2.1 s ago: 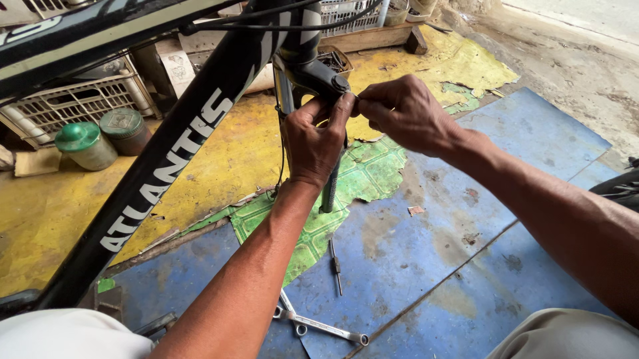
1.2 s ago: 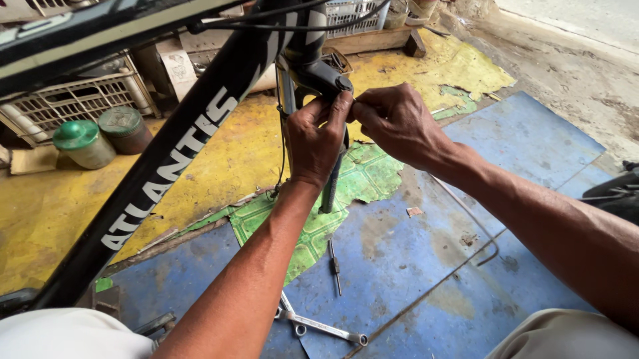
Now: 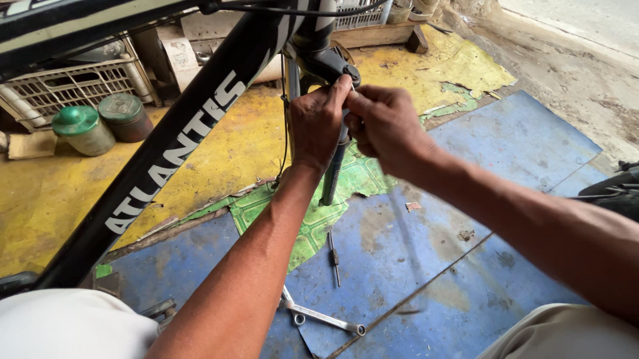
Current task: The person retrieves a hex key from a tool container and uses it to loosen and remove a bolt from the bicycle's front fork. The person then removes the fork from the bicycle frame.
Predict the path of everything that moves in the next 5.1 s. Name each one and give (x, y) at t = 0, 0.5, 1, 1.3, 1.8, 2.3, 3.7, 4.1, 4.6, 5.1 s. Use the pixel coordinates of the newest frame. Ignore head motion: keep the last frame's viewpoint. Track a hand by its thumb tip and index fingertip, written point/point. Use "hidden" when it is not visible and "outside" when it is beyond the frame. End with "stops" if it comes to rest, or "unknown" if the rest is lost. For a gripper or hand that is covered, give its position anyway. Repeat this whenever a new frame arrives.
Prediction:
long bent metal hex key: (393, 194) (426, 161) (451, 102) (450, 82) (447, 73) (432, 30) (443, 134) (406, 159) (442, 142) (419, 153)
left hand: (347, 71)/(352, 103) (343, 70)/(351, 98) (346, 79)/(348, 103) (345, 78)/(350, 100) (346, 78)/(352, 101) (347, 78)/(353, 100) (352, 85)/(350, 63) (353, 76)/(349, 61) (354, 78)/(350, 62) (353, 77)/(353, 65)
right hand: (348, 88)/(346, 109) (351, 97)/(348, 114) (374, 68)/(367, 68) (368, 66)/(365, 70) (369, 64)/(362, 62) (368, 63)/(358, 62) (370, 94)/(364, 94) (364, 97)/(353, 101) (368, 91)/(367, 102) (365, 92)/(359, 101)

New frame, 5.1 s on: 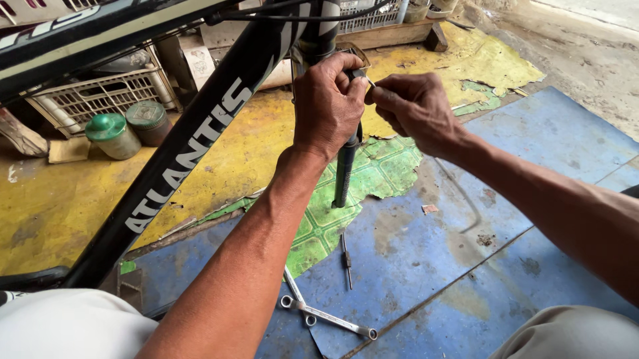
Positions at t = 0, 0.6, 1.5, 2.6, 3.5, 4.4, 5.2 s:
long bent metal hex key: (431, 155) (462, 137) (459, 122) (456, 98) (446, 78) (419, 68) (425, 48)
left hand: (362, 78)/(362, 67) (354, 77)/(325, 82) (344, 70)/(355, 82) (348, 72)/(355, 82) (344, 73)/(352, 85) stops
right hand: (374, 93)/(369, 103) (380, 91)/(378, 92) (378, 88)/(374, 92) (376, 81)/(373, 81) (374, 78)/(370, 79) (368, 66)/(370, 73) (369, 65)/(369, 75)

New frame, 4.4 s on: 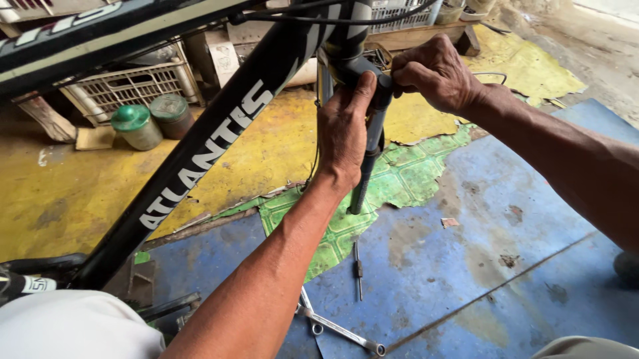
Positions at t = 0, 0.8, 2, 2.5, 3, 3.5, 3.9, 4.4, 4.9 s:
long bent metal hex key: (454, 77) (463, 55) (456, 81) (468, 88) (468, 84) (463, 85) (458, 92) (475, 89) (454, 162)
left hand: (370, 75)/(381, 88) (369, 77)/(380, 88) (370, 77)/(381, 91) (371, 75)/(382, 85) (369, 76)/(385, 88) (370, 73)/(386, 91) (373, 74)/(386, 92) (380, 75)/(384, 94) (378, 94)/(360, 85)
right hand: (398, 71)/(399, 79) (400, 71)/(399, 80) (392, 80)/(404, 74) (400, 58)/(395, 68) (388, 101)/(391, 72) (387, 101)/(394, 69) (387, 101)/(398, 74) (396, 106)/(405, 65) (417, 111)/(417, 132)

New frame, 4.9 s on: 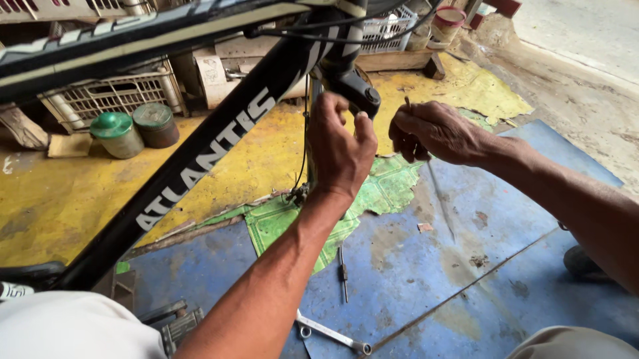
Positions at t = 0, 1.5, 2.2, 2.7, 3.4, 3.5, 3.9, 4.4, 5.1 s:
long bent metal hex key: (429, 168) (459, 176) (460, 170) (453, 176) (461, 162) (448, 170) (420, 181) (456, 163) (427, 180)
left hand: (364, 106)/(348, 98) (375, 94)/(366, 110) (366, 94)/(375, 85) (365, 97)/(373, 86) (360, 98)/(368, 87) (360, 97)/(369, 87) (365, 98)/(370, 88) (367, 97)/(373, 81) (366, 96)/(374, 82)
right hand: (397, 122)/(397, 141) (395, 125)/(395, 124) (392, 121)/(392, 123) (383, 120)/(384, 123) (386, 118)/(391, 120) (384, 119)/(388, 121) (376, 124)/(379, 129) (393, 121)/(396, 123) (381, 117)/(383, 120)

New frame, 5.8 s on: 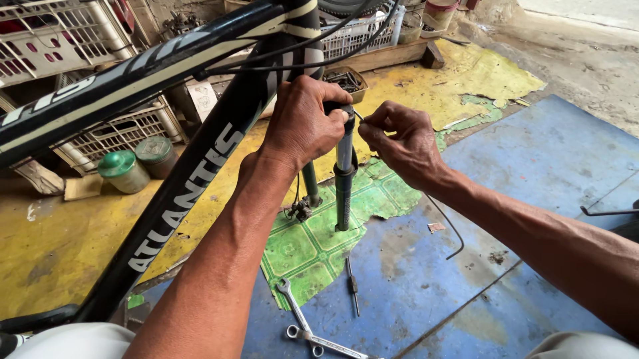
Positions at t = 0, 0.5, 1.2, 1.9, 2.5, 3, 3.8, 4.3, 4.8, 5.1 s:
long bent metal hex key: (414, 182) (444, 146) (437, 105) (429, 93) (430, 98) (433, 100) (424, 94) (399, 74) (388, 73) (384, 80)
left hand: (343, 112)/(350, 97) (344, 111)/(350, 95) (342, 112)/(340, 71) (345, 114)/(342, 86) (343, 112)/(340, 83) (349, 118)/(321, 90) (352, 109)/(338, 97) stops
right hand: (362, 129)/(366, 132) (364, 118)/(371, 119) (364, 107)/(383, 110) (365, 104)/(387, 106) (356, 101)/(380, 104) (356, 100)/(380, 103) (355, 97)/(368, 101) (348, 89)/(373, 90) (343, 85)/(368, 92) (344, 87)/(366, 93)

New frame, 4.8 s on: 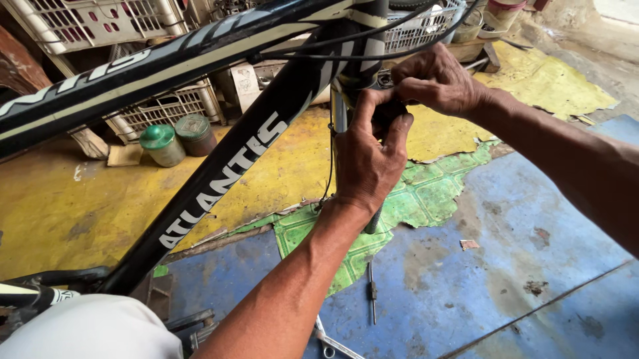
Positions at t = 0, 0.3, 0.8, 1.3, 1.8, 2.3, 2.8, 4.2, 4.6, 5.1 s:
long bent metal hex key: (449, 77) (444, 84) (445, 94) (462, 78) (476, 115) (458, 138) (448, 146) (486, 180) (480, 199) (497, 201)
left hand: (410, 114)/(394, 97) (409, 113)/(394, 98) (407, 111)/(398, 98) (408, 113)/(400, 95) (414, 109)/(405, 93) (392, 109)/(402, 95) (402, 113)/(402, 97) (397, 123)/(389, 109) (388, 110)/(388, 107) (397, 99)/(396, 95)
right hand: (397, 86)/(423, 95) (397, 87)/(420, 96) (399, 86)/(411, 102) (403, 76)/(418, 88) (435, 100)/(429, 87) (400, 120)/(404, 101) (400, 120)/(400, 101) (437, 131)/(441, 140) (427, 117)/(432, 134) (424, 121)/(426, 131)

